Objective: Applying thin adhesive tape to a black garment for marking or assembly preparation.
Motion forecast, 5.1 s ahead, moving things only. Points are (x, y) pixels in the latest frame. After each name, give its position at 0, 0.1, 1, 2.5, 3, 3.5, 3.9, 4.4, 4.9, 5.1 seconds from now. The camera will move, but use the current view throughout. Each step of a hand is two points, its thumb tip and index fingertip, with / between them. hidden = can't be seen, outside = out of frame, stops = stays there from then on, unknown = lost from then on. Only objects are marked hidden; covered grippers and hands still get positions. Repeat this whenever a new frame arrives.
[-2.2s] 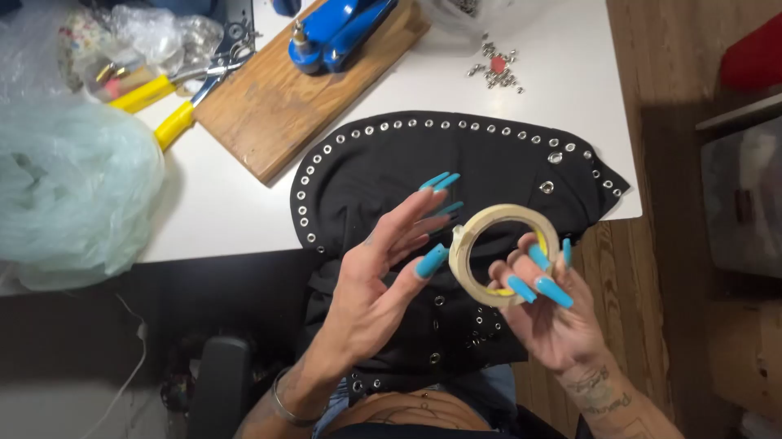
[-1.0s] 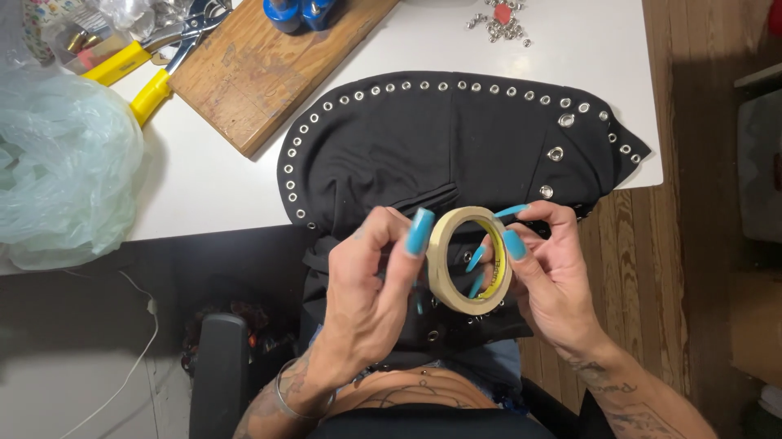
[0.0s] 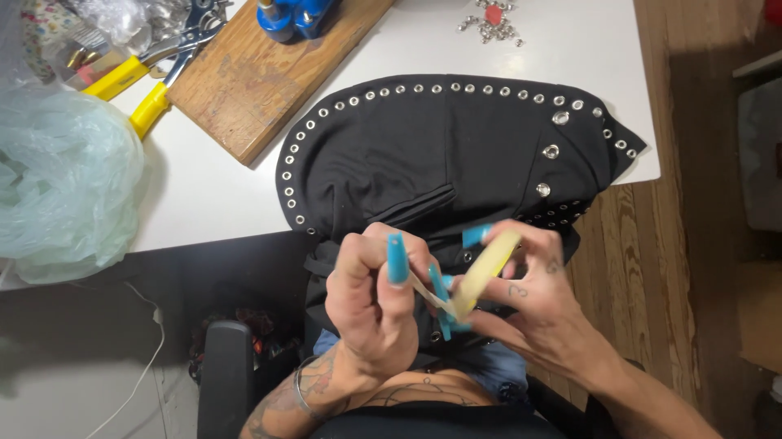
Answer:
roll of masking tape: (485, 273) (486, 251) (700, 258) (679, 240) (639, 236) (639, 238) (647, 234) (557, 302) (497, 312) (498, 305)
crumpled strip of masking tape: (428, 294) (417, 285) (515, 244) outside outside outside outside outside hidden hidden
left hand: (395, 259)/(404, 276) (376, 258)/(396, 267) (397, 285)/(356, 199) outside outside outside outside (531, 259)/(507, 227) (473, 221)/(468, 222) (455, 160)/(468, 135)
right hand: (460, 317)/(450, 286) (474, 303)/(475, 279) (615, 266)/(606, 278) (659, 265)/(658, 264) (613, 255)/(615, 252) (619, 260)/(620, 246) (635, 257)/(639, 248) (553, 305)/(532, 272) (470, 303)/(460, 282) (485, 297)/(466, 269)

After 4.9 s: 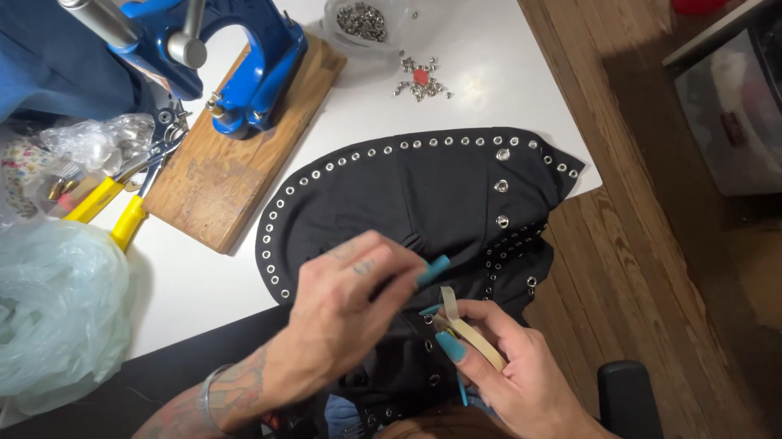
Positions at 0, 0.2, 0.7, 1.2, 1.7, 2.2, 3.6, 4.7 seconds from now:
roll of masking tape: (474, 344) (474, 337) (468, 287) (438, 202) (432, 188) (431, 188) (437, 189) (433, 289)
left hand: (422, 269)/(418, 271) (397, 218)/(403, 193) (392, 201)/(415, 148) (359, 158)/(372, 126) (364, 161)/(370, 129) (363, 163)/(370, 131) (364, 181)/(398, 141) (364, 174)/(403, 141)
right hand: (446, 342)/(436, 321) (458, 333)/(440, 308) (468, 242)/(434, 244) (443, 137)/(403, 172) (434, 128)/(393, 164) (434, 129)/(393, 163) (439, 129)/(403, 166) (428, 238)/(405, 271)

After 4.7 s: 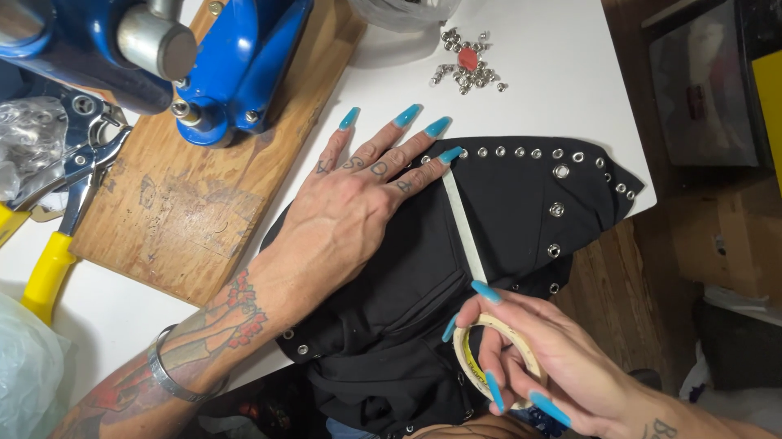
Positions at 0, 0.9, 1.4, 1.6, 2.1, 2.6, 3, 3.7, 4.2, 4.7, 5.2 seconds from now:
roll of masking tape: (496, 360) (482, 356) (479, 355) (480, 355) (475, 354) (476, 355) (475, 354) (474, 354) (479, 354) (481, 354) (471, 338)
left hand: (390, 199)/(444, 158) (425, 197)/(446, 155) (415, 199)/(444, 160) (417, 198)/(445, 158) (442, 202)/(441, 159) (459, 210)/(443, 157) (456, 228)/(445, 158) (467, 274)/(447, 156) (442, 280)/(451, 159) (451, 244)/(454, 160) (440, 318)/(476, 282)
right hand: (484, 292)/(453, 329) (467, 297)/(441, 326) (464, 295)/(439, 328) (467, 295)/(439, 330) (464, 293)/(438, 329) (463, 295)/(438, 328) (462, 292)/(437, 329) (465, 294)/(439, 325) (467, 295)/(441, 328) (468, 295)/(443, 328) (470, 305)/(443, 311)

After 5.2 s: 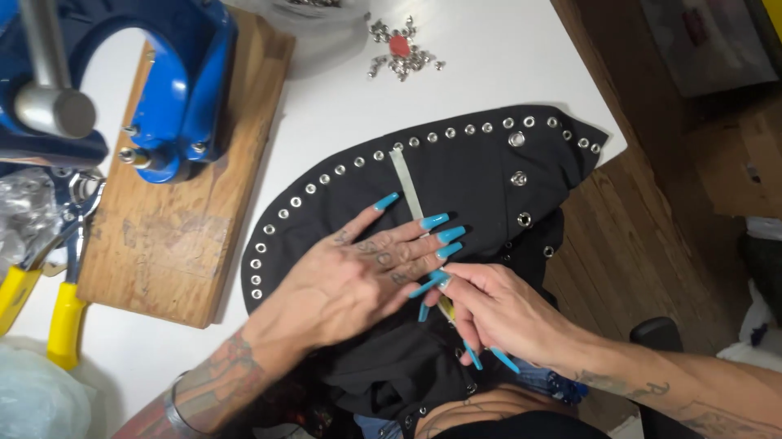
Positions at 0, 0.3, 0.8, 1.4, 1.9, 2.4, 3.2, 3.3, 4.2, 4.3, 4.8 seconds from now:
roll of masking tape: (452, 312) (451, 325) (489, 398) (503, 380) (509, 371) (508, 377) (449, 383) (450, 377) (451, 356) stops
straight strip of masking tape: (413, 201) (409, 206) (419, 223) (419, 213) stops
straight strip of masking tape: hidden hidden hidden hidden hidden hidden (406, 243) (409, 239) (411, 222) stops
left hand: (412, 297)/(443, 258) (413, 302)/(438, 253) (419, 266)/(424, 191) (471, 382)/(468, 316) (545, 396)/(490, 375) (469, 359)/(457, 367) (385, 164)/(381, 160) (377, 152)/(373, 159) (377, 149)/(379, 139) (378, 148)/(378, 141) (382, 145)/(374, 142)
right hand: (444, 281)/(424, 291) (415, 360)/(442, 374) (473, 373)/(470, 414) (486, 402)/(456, 309) (480, 392)/(504, 297) (515, 404)/(467, 327) (426, 322)/(405, 368) (429, 315)/(410, 359) (432, 300)/(414, 344) stops

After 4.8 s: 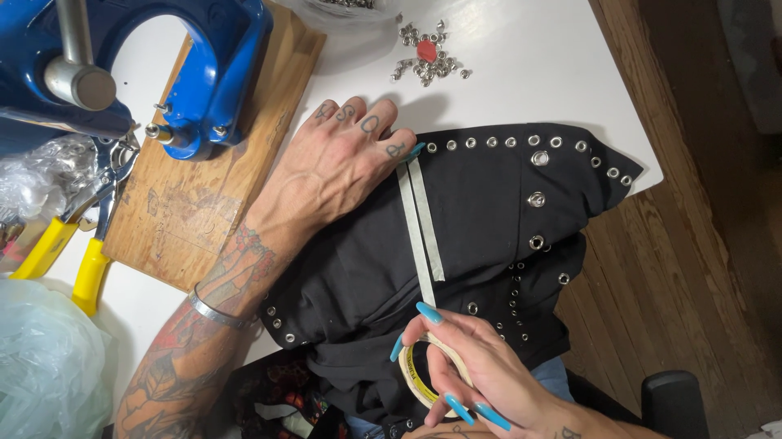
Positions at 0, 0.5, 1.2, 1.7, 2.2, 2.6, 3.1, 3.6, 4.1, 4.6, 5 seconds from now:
left hand: (397, 148)/(390, 144) (398, 146)/(386, 144) (396, 145)/(389, 144) (396, 147)/(392, 142) (399, 145)/(389, 142) (396, 145)/(390, 137) (395, 144)/(386, 138) (390, 140)/(382, 128) stops

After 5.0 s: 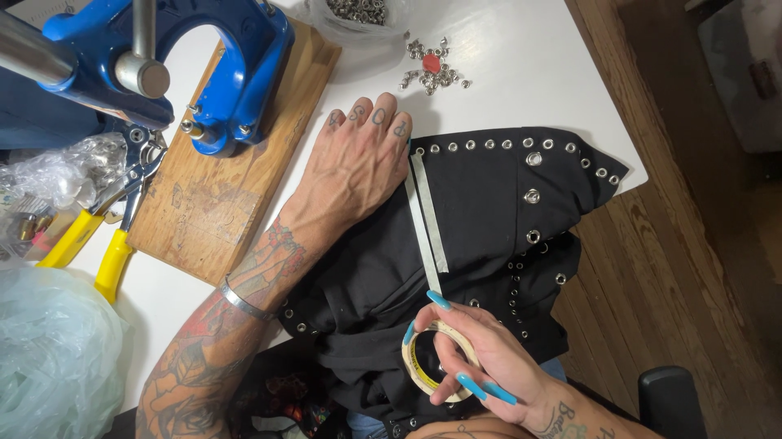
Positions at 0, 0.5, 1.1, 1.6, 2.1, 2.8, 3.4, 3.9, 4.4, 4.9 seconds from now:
roll of masking tape: (441, 360) (439, 361) (439, 364) (450, 356) (449, 350) (454, 386) (499, 389) (485, 419) (508, 301) (547, 287)
straight strip of masking tape: (433, 215) (433, 215) (433, 215) (433, 215) (433, 215) (433, 215) (431, 235) (427, 220) (426, 220) (452, 215)
straight strip of masking tape: (420, 223) (421, 221) (422, 226) (424, 220) (423, 219) (423, 229) (419, 250) (409, 235) (405, 233) (430, 230)
left hand: (398, 141)/(393, 133) (390, 144)/(385, 130) (411, 265)/(429, 213) (431, 298)/(459, 255) (409, 300)/(448, 269) (414, 283)/(438, 229) (462, 296)/(427, 173) (327, 351)/(317, 298) (281, 373)/(288, 327) (335, 351)/(332, 310)
right hand: (438, 302)/(411, 336) (437, 302)/(408, 332) (435, 303)/(405, 333) (445, 300)/(410, 326) (441, 305)/(413, 279) (453, 342)/(432, 349) (521, 333)/(487, 341) (502, 370)/(463, 308) (510, 242)/(464, 221) (556, 228)/(500, 203)

